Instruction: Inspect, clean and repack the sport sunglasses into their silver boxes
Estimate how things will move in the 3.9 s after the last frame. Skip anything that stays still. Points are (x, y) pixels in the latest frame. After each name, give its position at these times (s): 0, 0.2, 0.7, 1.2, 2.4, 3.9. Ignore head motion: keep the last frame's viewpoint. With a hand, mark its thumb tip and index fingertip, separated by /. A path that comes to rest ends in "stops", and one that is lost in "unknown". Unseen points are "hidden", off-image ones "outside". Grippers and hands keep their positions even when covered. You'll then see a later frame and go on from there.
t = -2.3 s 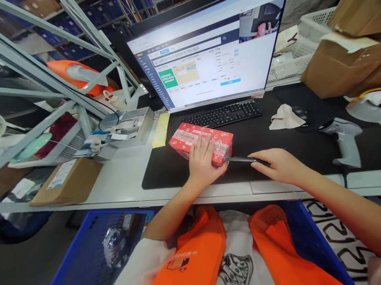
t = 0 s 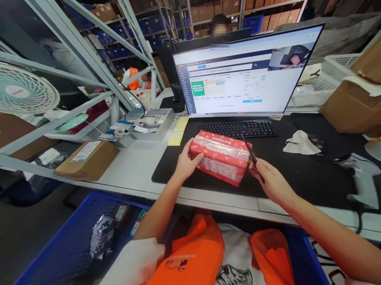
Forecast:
red cardboard shipping box: (220, 157) (223, 160) (205, 158) (204, 159) (222, 158) (222, 156)
black utility knife: (253, 158) (259, 149) (222, 163) (244, 160) hidden hidden
left hand: (202, 155)/(193, 140) (206, 173)/(202, 162) (209, 175)/(211, 170) (209, 176)/(211, 171) (228, 135)/(230, 135) (196, 185)/(182, 159)
right hand: (258, 161)/(246, 166) (260, 149)/(248, 153) (232, 169)/(228, 162) (255, 166)/(255, 159) (254, 165)/(251, 157) (283, 170)/(275, 154)

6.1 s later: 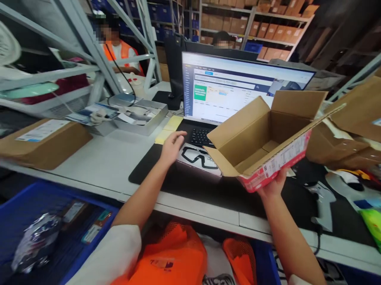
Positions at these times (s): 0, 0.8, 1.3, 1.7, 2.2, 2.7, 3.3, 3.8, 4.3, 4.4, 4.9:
red cardboard shipping box: (271, 142) (165, 141) (107, 139) (100, 139) stops
silver box sleeve with sunglasses print: (199, 161) (200, 162) (199, 161) (206, 161) (196, 157) (194, 169) (165, 160) (158, 152) (150, 147) stops
silver inner box tray: hidden hidden hidden hidden (218, 170) (230, 181) (223, 179) (230, 176) (232, 177) (231, 177) (229, 177)
black zippered glasses case: hidden hidden hidden hidden (237, 169) (233, 173) (228, 177) (228, 173) (230, 173) (229, 173) (223, 167)
right hand: (285, 166)/(270, 152) (225, 181)/(227, 162) (215, 183)/(218, 171) (224, 183)/(230, 179) (231, 185)/(239, 180) (221, 196)/(228, 162) (230, 197)/(233, 163) (227, 184)/(227, 164) (209, 170)/(209, 169) (210, 169)/(211, 169) (220, 170)/(230, 158)

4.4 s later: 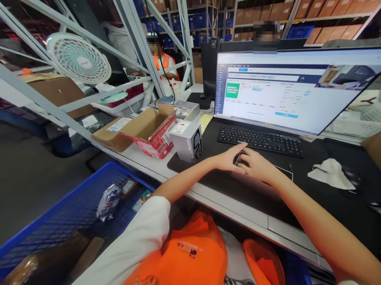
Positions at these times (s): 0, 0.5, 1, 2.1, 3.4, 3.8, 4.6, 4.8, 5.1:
silver inner box tray: (262, 174) (259, 174) (262, 176) (258, 176) (254, 175) (255, 176) (251, 167) (241, 149) (243, 146)
black zippered glasses case: (260, 169) (254, 162) (315, 155) hidden (332, 187) (332, 187) (332, 187) (332, 187) (337, 193)
small white packet: hidden hidden (250, 153) (249, 141) (236, 144) (236, 143) (227, 138) (215, 128) (223, 132)
left hand: (244, 177)/(248, 145) (242, 176)/(248, 152) (241, 181)/(248, 157) (245, 143)/(244, 147) (234, 162)/(242, 148) (235, 162)/(241, 147) (231, 150)/(233, 140) (222, 138)/(222, 130) (227, 144)/(229, 135)
right hand: (239, 164)/(239, 165) (250, 165)/(262, 154) (361, 151)/(353, 138) unknown

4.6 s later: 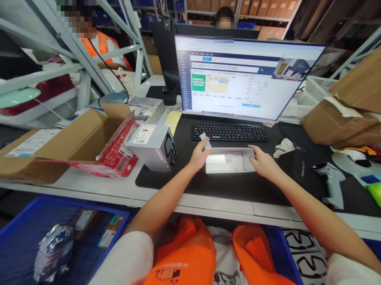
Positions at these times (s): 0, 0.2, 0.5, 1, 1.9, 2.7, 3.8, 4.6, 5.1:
silver inner box tray: (230, 161) (218, 145) stops
black zippered glasses case: (296, 166) (296, 166) (301, 170) (295, 167) (243, 173) (257, 179) (249, 182) (230, 176) (236, 173)
small white packet: (203, 136) (188, 128) (199, 132) (218, 160) (226, 155) (246, 165) (231, 156) (222, 161) (220, 157)
grey pouch with blue drawstring: hidden hidden hidden hidden hidden hidden (246, 172) (229, 170) (248, 161)
left hand: (209, 148)/(209, 137) (198, 137)/(196, 129) (205, 144)/(205, 134) (216, 153)/(221, 154) (228, 185)/(228, 158) (244, 185)/(246, 167) (222, 160)/(230, 156) (225, 173)/(229, 168) (227, 178)/(227, 158)
right hand: (249, 156)/(248, 145) (241, 146)/(241, 139) (294, 149)/(293, 148) (286, 158)/(294, 147) (263, 181)/(252, 173) (254, 177)/(258, 187) (252, 177)/(256, 182) (233, 173)/(233, 168) (258, 160)/(254, 160)

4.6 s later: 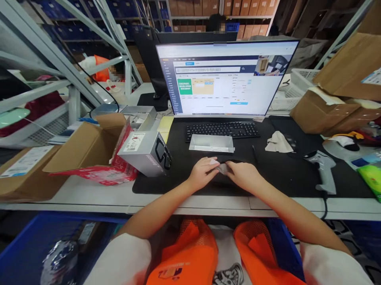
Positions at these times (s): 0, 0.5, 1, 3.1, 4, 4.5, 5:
black zippered glasses case: (221, 174) (226, 170) (232, 170) (236, 174) (233, 176) (238, 179) (217, 136)
small white packet: (213, 161) (212, 157) (221, 179) (207, 171) (204, 173) hidden hidden
grey pouch with blue drawstring: (223, 169) (239, 158) (284, 134) hidden hidden (267, 141) (266, 141)
left hand: (218, 171)/(222, 166) (220, 176)/(219, 157) (221, 191)/(226, 184) (216, 175)/(214, 172) (216, 178)/(215, 166) (228, 187)/(239, 165) (206, 144)/(213, 123)
right hand: (227, 171)/(226, 166) (248, 155)/(245, 156) (288, 133)/(288, 134) unknown

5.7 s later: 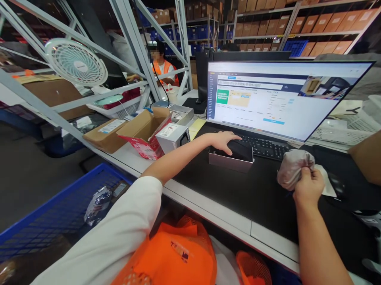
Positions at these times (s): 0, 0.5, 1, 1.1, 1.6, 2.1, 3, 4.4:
grey pouch with blue drawstring: (295, 169) (289, 170) (266, 170) (260, 173) (248, 165) (259, 187) (250, 183) (242, 186)
left hand: (231, 155)/(242, 139) (238, 158)/(245, 142) (257, 170)/(263, 147) (258, 177)/(258, 147) (237, 146)/(236, 150) (252, 171)/(247, 164) (256, 185)/(259, 176) (250, 181)/(252, 178)
right hand: (303, 168)/(302, 173) (295, 168)/(295, 170) (276, 169)/(274, 169) (266, 171)/(263, 170) (263, 180)/(269, 166) (267, 188)/(270, 177) (256, 184)/(257, 177) (257, 183)/(251, 177)

